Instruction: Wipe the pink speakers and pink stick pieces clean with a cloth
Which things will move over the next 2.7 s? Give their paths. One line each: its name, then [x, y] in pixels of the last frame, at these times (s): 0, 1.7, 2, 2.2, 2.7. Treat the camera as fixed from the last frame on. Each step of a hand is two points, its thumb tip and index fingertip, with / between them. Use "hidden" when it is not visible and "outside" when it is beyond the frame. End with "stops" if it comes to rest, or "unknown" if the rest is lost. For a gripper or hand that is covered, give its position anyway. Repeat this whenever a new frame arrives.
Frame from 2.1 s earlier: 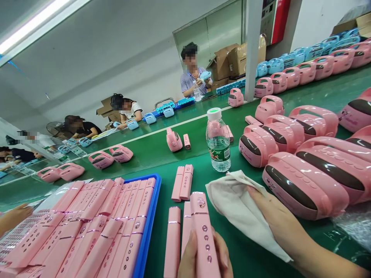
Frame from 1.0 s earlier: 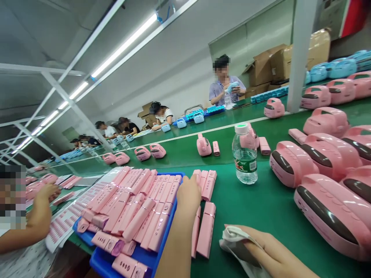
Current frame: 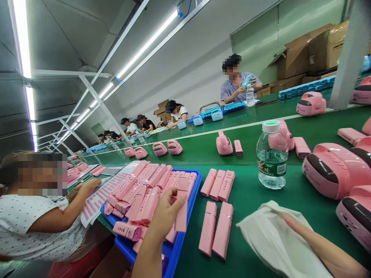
white cloth: [272, 239] [313, 232] [253, 242] [290, 229] [249, 236]
pink stick piece: [182, 205] [256, 246] [246, 222] [256, 243] [244, 214]
left hand: [186, 195]/[185, 195] [245, 220]/[279, 273] [241, 209]/[272, 237] [243, 213]/[273, 248] [243, 203]/[258, 216]
right hand: [276, 211]/[265, 214] [305, 204]/[284, 195] outside/[248, 267] [289, 240]/[270, 214] [271, 274]/[246, 257]

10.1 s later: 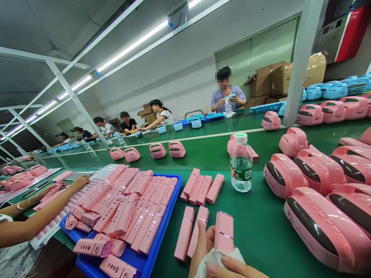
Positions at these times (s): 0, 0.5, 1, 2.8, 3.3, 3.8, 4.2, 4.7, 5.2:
white cloth: [240, 234] [229, 243] [253, 223] hidden [307, 225] [281, 264] [249, 277] [272, 251] [304, 276]
pink stick piece: [224, 239] [225, 271] [231, 248] [201, 180] stops
pink speaker with handle: [177, 149] [177, 149] [177, 149] [185, 147] [244, 255] [236, 253] [215, 231] [213, 239] [212, 269]
left hand: [204, 216]/[225, 230] [216, 222]/[237, 238] [221, 218]/[244, 246] [185, 139]/[181, 140] [245, 214]/[233, 220] [258, 267]/[253, 229] [236, 232]/[245, 220] [232, 240]/[237, 217] [212, 254]/[227, 235]

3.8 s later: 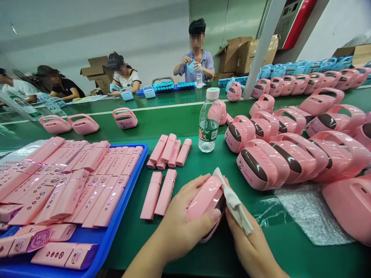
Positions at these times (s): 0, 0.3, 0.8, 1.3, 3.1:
white cloth: [233, 201] [208, 219] [227, 193] [253, 205] [258, 188]
pink speaker with handle: hidden [171, 184] [165, 195] hidden hidden
left hand: [218, 209]/[215, 180] [200, 185]/[209, 174] [196, 193]/[202, 173] [175, 213]/[192, 190] [187, 186]/[199, 183]
right hand: [224, 210]/[225, 181] [206, 230]/[202, 199] [219, 184]/[211, 173] [250, 205]/[233, 185] [242, 194]/[227, 167]

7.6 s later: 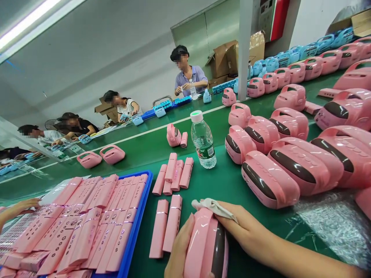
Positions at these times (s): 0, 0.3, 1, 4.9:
white cloth: [214, 208] [215, 208] [205, 231] hidden
pink speaker with handle: hidden [199, 237] [191, 215] [150, 147]
right hand: [211, 210]/[199, 214] [211, 220]/[198, 195] [212, 248]/[194, 214] unknown

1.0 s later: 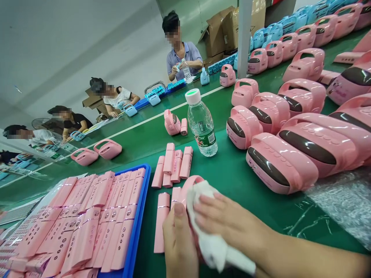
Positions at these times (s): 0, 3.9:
pink speaker with handle: [194, 212] [143, 140]
left hand: [178, 200]/[190, 194] [142, 126]/[142, 129]

